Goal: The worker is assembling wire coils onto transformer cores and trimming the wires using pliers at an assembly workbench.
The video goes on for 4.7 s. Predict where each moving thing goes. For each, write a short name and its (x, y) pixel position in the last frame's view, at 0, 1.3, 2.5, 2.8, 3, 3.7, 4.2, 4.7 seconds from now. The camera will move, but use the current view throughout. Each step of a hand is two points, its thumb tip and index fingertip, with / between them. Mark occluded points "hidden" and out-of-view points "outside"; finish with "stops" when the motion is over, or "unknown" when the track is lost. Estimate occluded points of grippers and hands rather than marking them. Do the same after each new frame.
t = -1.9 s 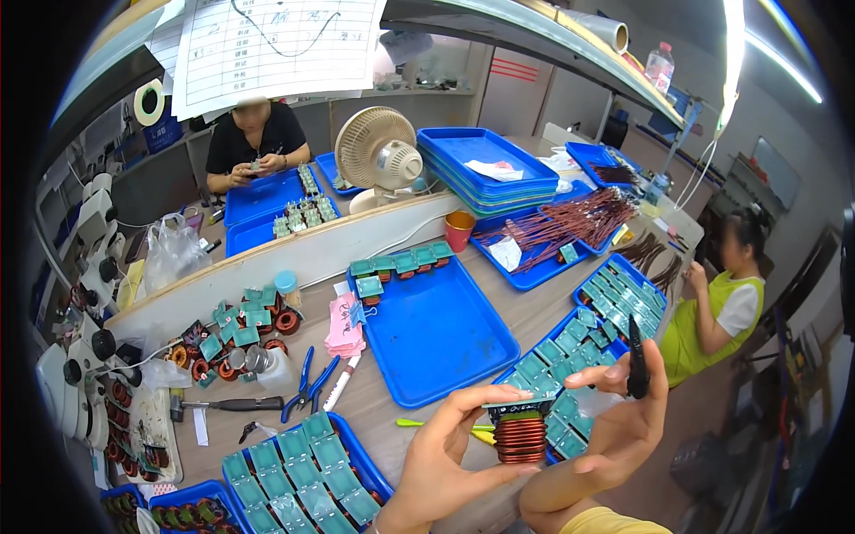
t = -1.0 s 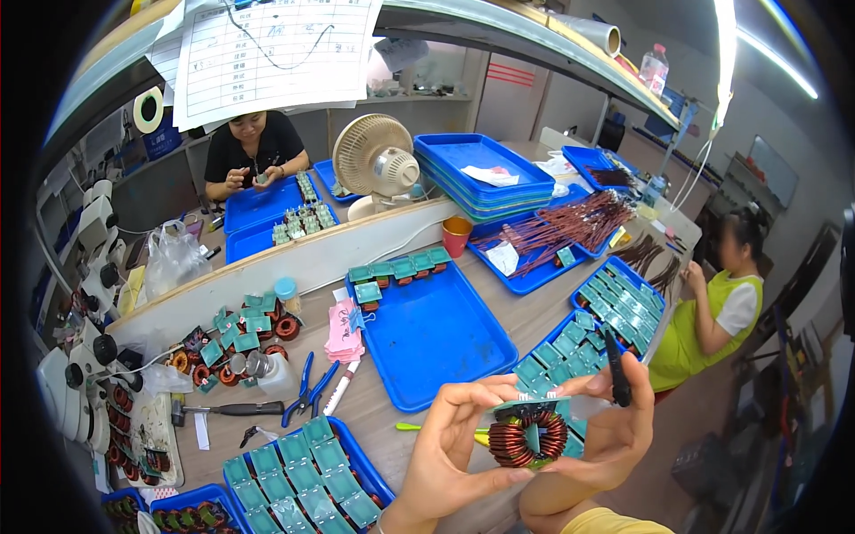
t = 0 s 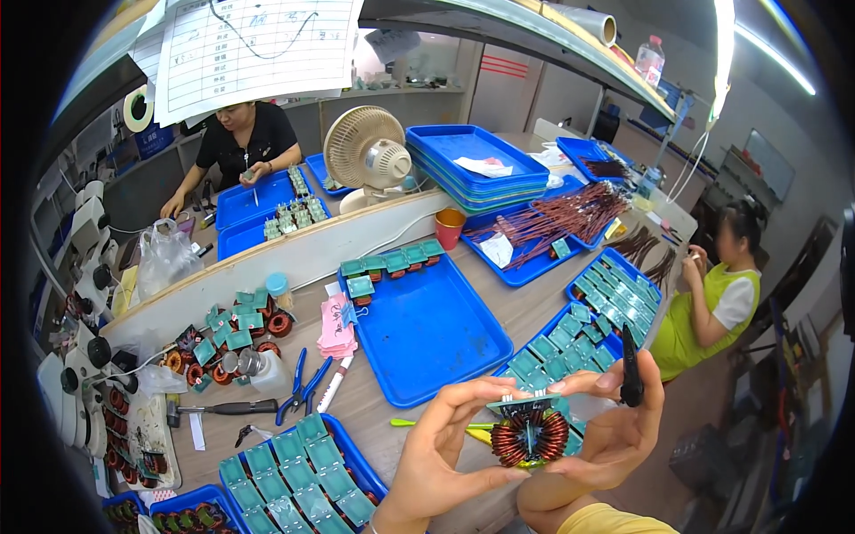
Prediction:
copper toroidal coil on green board: (529, 433) (540, 449) (522, 399) (458, 470) (397, 499) outside stops
black tweezers: (631, 368) (621, 402) (614, 416) (570, 460) (486, 501) outside stops
left hand: (532, 477)/(496, 390) (524, 493)/(523, 403) (537, 438)/(497, 363) (486, 499)/(427, 442) (430, 524)/(364, 478) outside/(348, 518) outside/(351, 523) outside/(355, 521)
right hand: (523, 482)/(641, 346) (502, 506)/(634, 388) (612, 431)/(612, 399) (562, 462)/(566, 447) (474, 510)/(477, 492) outside outside outside

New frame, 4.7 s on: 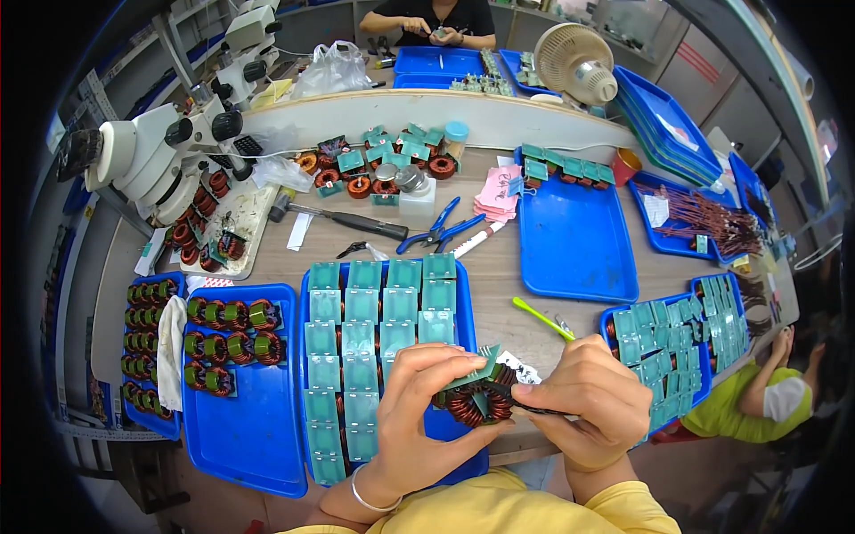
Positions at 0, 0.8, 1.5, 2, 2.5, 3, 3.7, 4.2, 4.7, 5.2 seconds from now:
copper toroidal coil on green board: (481, 394) (483, 401) (487, 413) (489, 416) (489, 416) (491, 416) (489, 415) (486, 413) (484, 407) (475, 401)
black tweezers: (537, 407) (542, 400) (550, 408) (549, 409) (551, 410) (554, 411) (546, 414) (543, 415) (517, 429) (576, 358)
left hand: (507, 420)/(482, 361) (510, 432)/(485, 360) (506, 459)/(491, 365) (511, 457)/(495, 367) (511, 459)/(497, 367) (511, 462)/(497, 369) (515, 455)/(496, 369) (514, 442)/(490, 367) (509, 432)/(489, 364) (496, 443)/(461, 356)
right hand: (511, 410)/(521, 387) (518, 400)/(529, 381) (521, 407)/(536, 393) (518, 409)/(536, 395) (520, 412)/(536, 395) (523, 411)/(540, 394) (519, 413)/(535, 397) (520, 410)/(534, 398) (500, 427)/(501, 401) (553, 395)/(577, 350)

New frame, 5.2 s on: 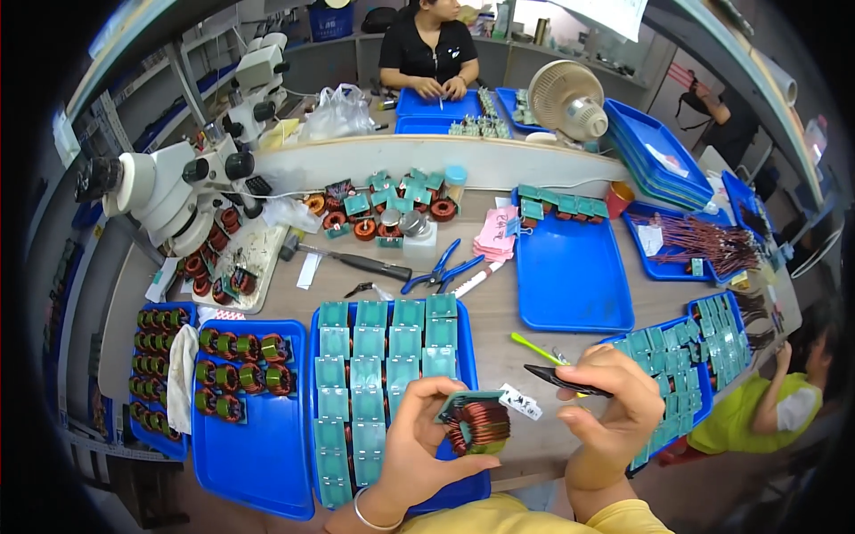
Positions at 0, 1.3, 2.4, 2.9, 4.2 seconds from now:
copper toroidal coil on green board: (477, 423) (489, 424) (494, 428) (489, 432) (484, 437)
black tweezers: (566, 382) (537, 363) (535, 366) (554, 394) (533, 423)
left hand: (497, 461)/(465, 383) (502, 460)/(471, 391) (504, 467)/(476, 398) (508, 459)/(477, 401) (507, 460)/(480, 405)
right hand: (546, 416)/(567, 375) (496, 463)/(533, 347) (514, 450)/(531, 348) (527, 433)/(550, 379) (521, 427)/(522, 411)

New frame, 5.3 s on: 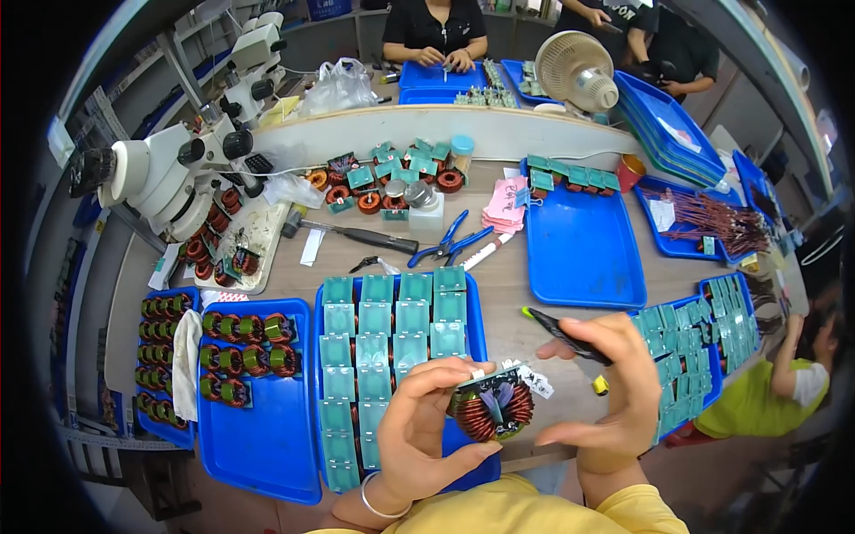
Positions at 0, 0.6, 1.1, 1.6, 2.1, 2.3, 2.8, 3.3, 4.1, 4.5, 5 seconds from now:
copper toroidal coil on green board: (494, 406) (507, 405) (525, 409) (531, 400) (502, 395) (464, 412) (266, 408) (264, 396) stops
copper toroidal coil on green board: (343, 477) (343, 477) (343, 477) (343, 477) (343, 477) (343, 477) (343, 477) (343, 477) (349, 468) (311, 480) (468, 357)
black tweezers: (569, 338) (574, 352) (587, 377) (590, 346) (544, 321) (529, 335) (616, 297) (614, 310) (617, 330) (589, 347) (593, 320)
left hand: (502, 453)/(462, 371) (501, 448)/(475, 372) (510, 440)/(501, 372) (514, 445)/(502, 364) (497, 420)/(509, 390) (470, 434)/(466, 399) (278, 428)/(252, 399) (274, 417)/(252, 386) (380, 473)/(344, 449) (330, 486)/(284, 464) (429, 364)/(435, 306)
right hand: (515, 447)/(566, 323) (513, 444)/(567, 339) (515, 450)/(587, 367) (518, 440)/(587, 335) (505, 412)/(535, 304) (478, 429)/(507, 312) (596, 341)/(608, 265) (584, 364)/(611, 286) (594, 387)/(613, 296) (566, 403)/(589, 334) (561, 373)/(586, 300)

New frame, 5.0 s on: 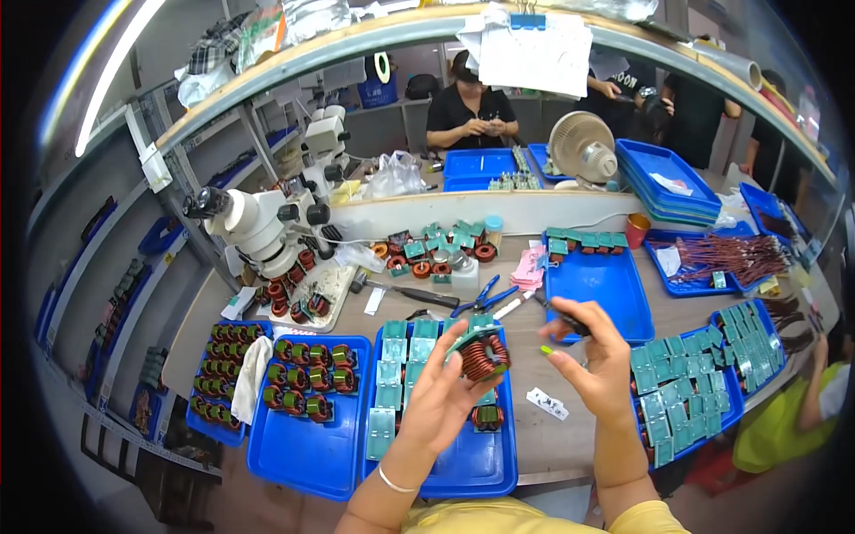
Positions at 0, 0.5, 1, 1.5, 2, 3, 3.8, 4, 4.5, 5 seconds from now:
copper toroidal coil on green board: (482, 354) (503, 373) (506, 390) (507, 395) (497, 384) (495, 395) (488, 393) (492, 393) (488, 376) (488, 380)
black tweezers: (564, 318) (543, 337) (545, 353) (541, 354) (552, 335) (534, 396) (542, 382) (549, 381) (557, 377) (558, 376)
left hand: (454, 355)/(462, 324) (474, 364)/(493, 345) (508, 414)/(497, 362) (516, 433)/(494, 376) (514, 418)/(485, 365) (508, 435)/(487, 371) (508, 422)/(481, 371) (505, 416)/(487, 372) (479, 380)/(487, 366) (493, 401)/(489, 362)
right hand: (546, 360)/(556, 303) (511, 409)/(543, 323) (502, 422)/(539, 341) (506, 432)/(538, 342) (528, 398)/(553, 327) (522, 408)/(519, 377) (523, 391)/(526, 366) (529, 388)/(535, 364) (540, 383)/(547, 362) (542, 383)/(547, 361)

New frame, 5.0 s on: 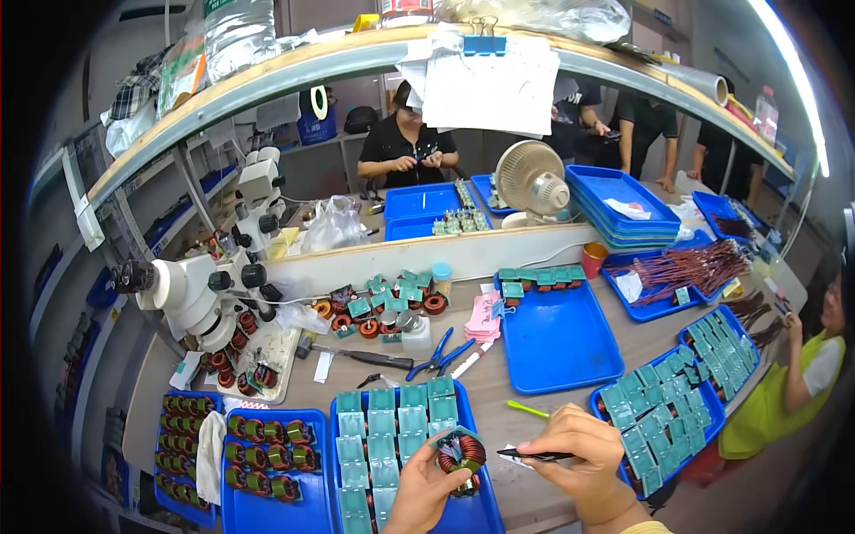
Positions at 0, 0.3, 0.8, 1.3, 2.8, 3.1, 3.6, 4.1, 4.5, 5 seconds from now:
copper toroidal coil on green board: (460, 454) (459, 459) (461, 457) (466, 455) (472, 453) (487, 438) (484, 438) (458, 458) (461, 476) (463, 480)
black tweezers: (537, 455) (535, 457) (536, 456) (556, 439) (533, 444) (575, 437) (581, 444) (527, 464) (507, 471) (502, 470)
left hand: (468, 474)/(457, 432) (471, 483)/(447, 436) (472, 467)/(462, 432) (476, 473)/(465, 442) (482, 469)/(469, 437) (499, 446)/(490, 426) (495, 449)/(485, 430) (478, 484)/(446, 434) (481, 505)/(449, 447) (485, 511)/(453, 454)
right hand: (520, 462)/(525, 444) (519, 464)/(523, 446) (522, 460)/(523, 445) (536, 444)/(547, 428) (518, 457)/(519, 437) (554, 438)/(554, 430) (562, 451)/(570, 439) (509, 472)/(514, 453) (490, 475)/(493, 460) (485, 473)/(491, 463)

